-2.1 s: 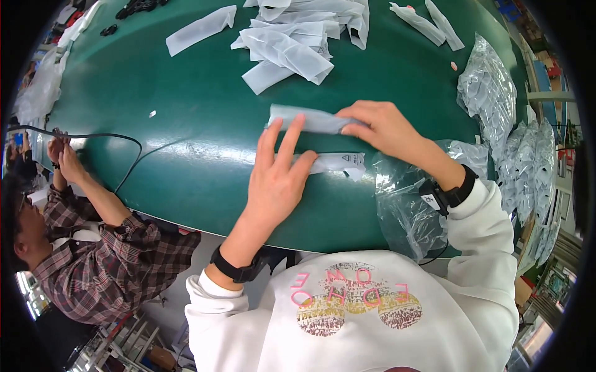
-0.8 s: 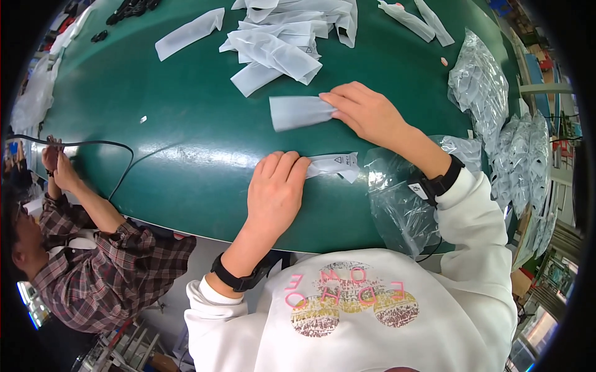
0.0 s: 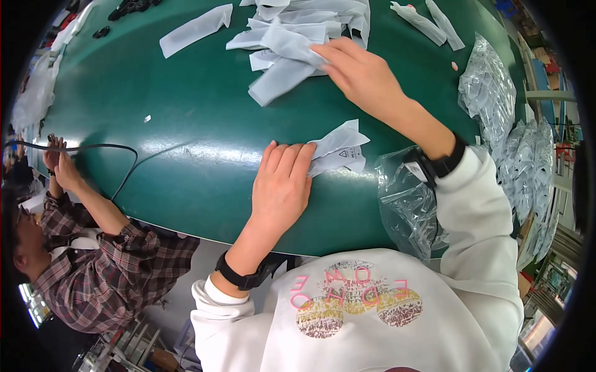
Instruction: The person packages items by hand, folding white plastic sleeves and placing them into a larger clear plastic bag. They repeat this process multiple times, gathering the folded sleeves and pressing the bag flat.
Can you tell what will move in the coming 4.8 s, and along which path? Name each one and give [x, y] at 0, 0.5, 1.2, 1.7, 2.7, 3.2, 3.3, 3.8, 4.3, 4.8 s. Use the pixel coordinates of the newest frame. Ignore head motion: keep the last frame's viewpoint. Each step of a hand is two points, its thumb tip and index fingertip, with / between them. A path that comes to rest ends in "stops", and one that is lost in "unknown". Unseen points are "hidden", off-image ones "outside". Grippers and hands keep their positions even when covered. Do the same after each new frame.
large clear plastic bag: [414, 197] [414, 197] [414, 197] [414, 197] [414, 197] [414, 197] [414, 197] [414, 197] [472, 199] [458, 196]
bundle of white plastic sleeves: [326, 153] [328, 161] [331, 155] [329, 164] [334, 160] [337, 160] [338, 159] [337, 167] [426, 219] [440, 204]
white plastic sleeve: [296, 46] [315, 134] [329, 132] [324, 148] hidden hidden hidden hidden hidden hidden
white plastic sleeve: [281, 79] [281, 79] [281, 79] [281, 79] [341, 136] hidden hidden hidden hidden hidden
white plastic sleeve: [265, 60] [265, 60] [265, 60] [265, 60] [293, 64] [345, 131] [345, 131] hidden hidden hidden
left hand: [303, 177]/[311, 145] [299, 177]/[310, 150] [304, 182]/[315, 155] [305, 186]/[316, 151] [312, 188]/[318, 141] [313, 184]/[320, 133] [312, 185]/[322, 133] [302, 194]/[314, 140] [389, 230]/[418, 182] [401, 232]/[415, 186]
right hand: [325, 71]/[310, 54] [348, 140]/[333, 127] [363, 122]/[359, 107] [354, 148]/[341, 131] [305, 75]/[300, 63] [348, 135]/[334, 115] [357, 143]/[344, 119] [399, 241]/[410, 224] [458, 245]/[470, 236] [431, 236]/[433, 212]

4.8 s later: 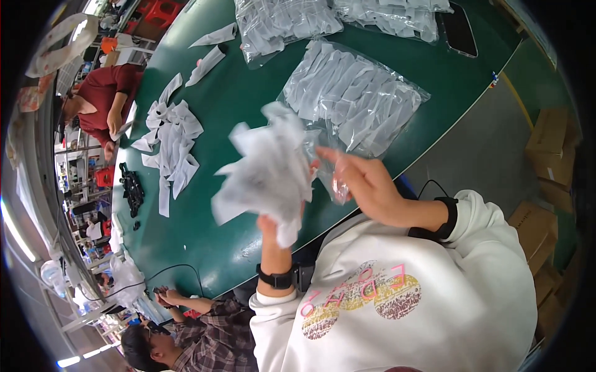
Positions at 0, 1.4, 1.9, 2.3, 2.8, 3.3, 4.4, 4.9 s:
large clear plastic bag: [349, 107] [338, 107] [342, 101] [320, 108] [295, 133] stops
bundle of white plastic sleeves: [267, 172] [323, 79] [323, 72] [315, 75] hidden hidden hidden hidden
white plastic sleeve: hidden hidden hidden hidden [214, 184] [210, 187] [244, 192] hidden
white plastic sleeve: hidden hidden hidden [177, 178] [178, 171] [191, 162] [217, 186] hidden
white plastic sleeve: hidden hidden hidden hidden hidden [183, 160] [205, 165] [222, 180]
left hand: [266, 216]/[279, 165] [345, 98]/[304, 59] [358, 94]/[299, 73] [310, 132]/[291, 105] [223, 192]/[207, 183] [223, 199]/[212, 197] [244, 209]/[228, 193] [239, 202]/[218, 182]
right hand: [330, 181]/[315, 161] [316, 236]/[297, 219] [330, 228]/[311, 221] [315, 185]/[289, 174] [206, 154]/[192, 154] [225, 157]/[226, 148] [216, 150]/[202, 150] [250, 179]/[222, 174]

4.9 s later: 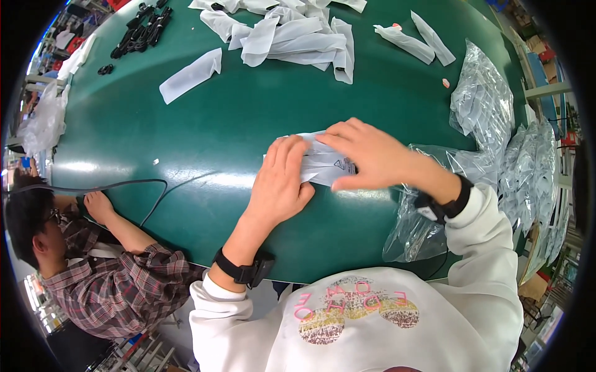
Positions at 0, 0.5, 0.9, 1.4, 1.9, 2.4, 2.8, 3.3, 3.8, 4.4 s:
bundle of white plastic sleeves: [321, 160] [322, 161] [331, 154] [344, 181] [346, 179] [349, 173] [353, 174] [354, 173] [354, 175] [348, 183]
white plastic sleeve: [344, 51] [344, 51] [344, 51] [337, 130] [343, 159] hidden hidden hidden hidden hidden
white plastic sleeve: [406, 44] [406, 44] [406, 44] [406, 44] [406, 44] [356, 77] [364, 101] [391, 98] [344, 123] [314, 152]
left hand: [299, 179]/[307, 141] [317, 178]/[313, 137] [318, 175]/[314, 138] [331, 201]/[336, 162] [334, 194]/[341, 154] [342, 204]/[341, 157] [344, 201]/[341, 158] [345, 199]/[342, 158] [345, 201]/[343, 159] [341, 202]/[348, 160]
right hand: [339, 174]/[320, 138] [335, 174]/[323, 135] [347, 82]/[339, 58] [347, 137]/[332, 110] [356, 147]/[341, 131] [379, 99]/[379, 76] [390, 130]/[397, 115] [411, 89]/[428, 98] [372, 106]/[363, 94] [347, 172]/[334, 144]

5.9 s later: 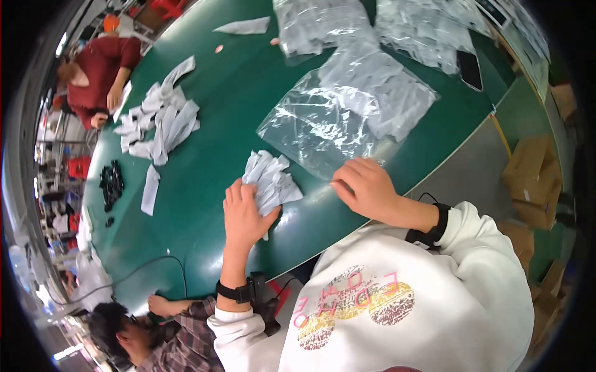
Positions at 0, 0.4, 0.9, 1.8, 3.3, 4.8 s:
large clear plastic bag: [349, 112] [388, 98] [406, 95] [381, 123] [405, 110] [405, 109]
bundle of white plastic sleeves: [268, 183] [355, 147] [347, 163] [316, 175] [391, 97] [395, 92]
left hand: [274, 209]/[255, 186] [344, 184]/[348, 132] [337, 187]/[336, 161] [315, 209]/[301, 165] [405, 132]/[393, 95] [400, 125]/[410, 93]
right hand: [335, 184]/[340, 181] [360, 182]/[365, 178] [359, 198]/[367, 189] [355, 224]/[360, 217] [370, 220]/[377, 214] [366, 222]/[371, 211]

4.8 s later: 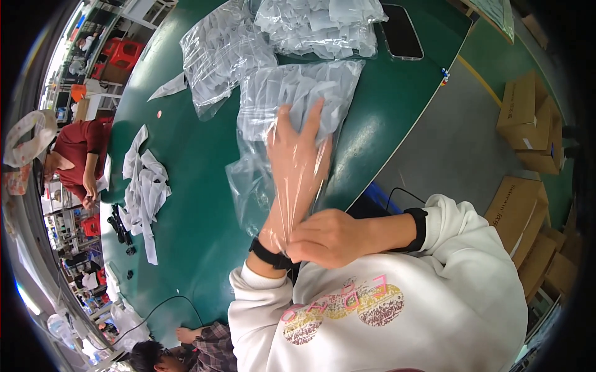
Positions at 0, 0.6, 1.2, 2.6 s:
bundle of white plastic sleeves: [305, 107] [305, 113] [305, 117] [318, 111]
left hand: [325, 138]/[319, 102] [340, 133]/[345, 106] [334, 148]/[330, 111] [319, 152]/[314, 138]
right hand: [295, 257]/[294, 249] [293, 259]/[293, 254] [287, 251]/[288, 248] [307, 222]/[295, 206]

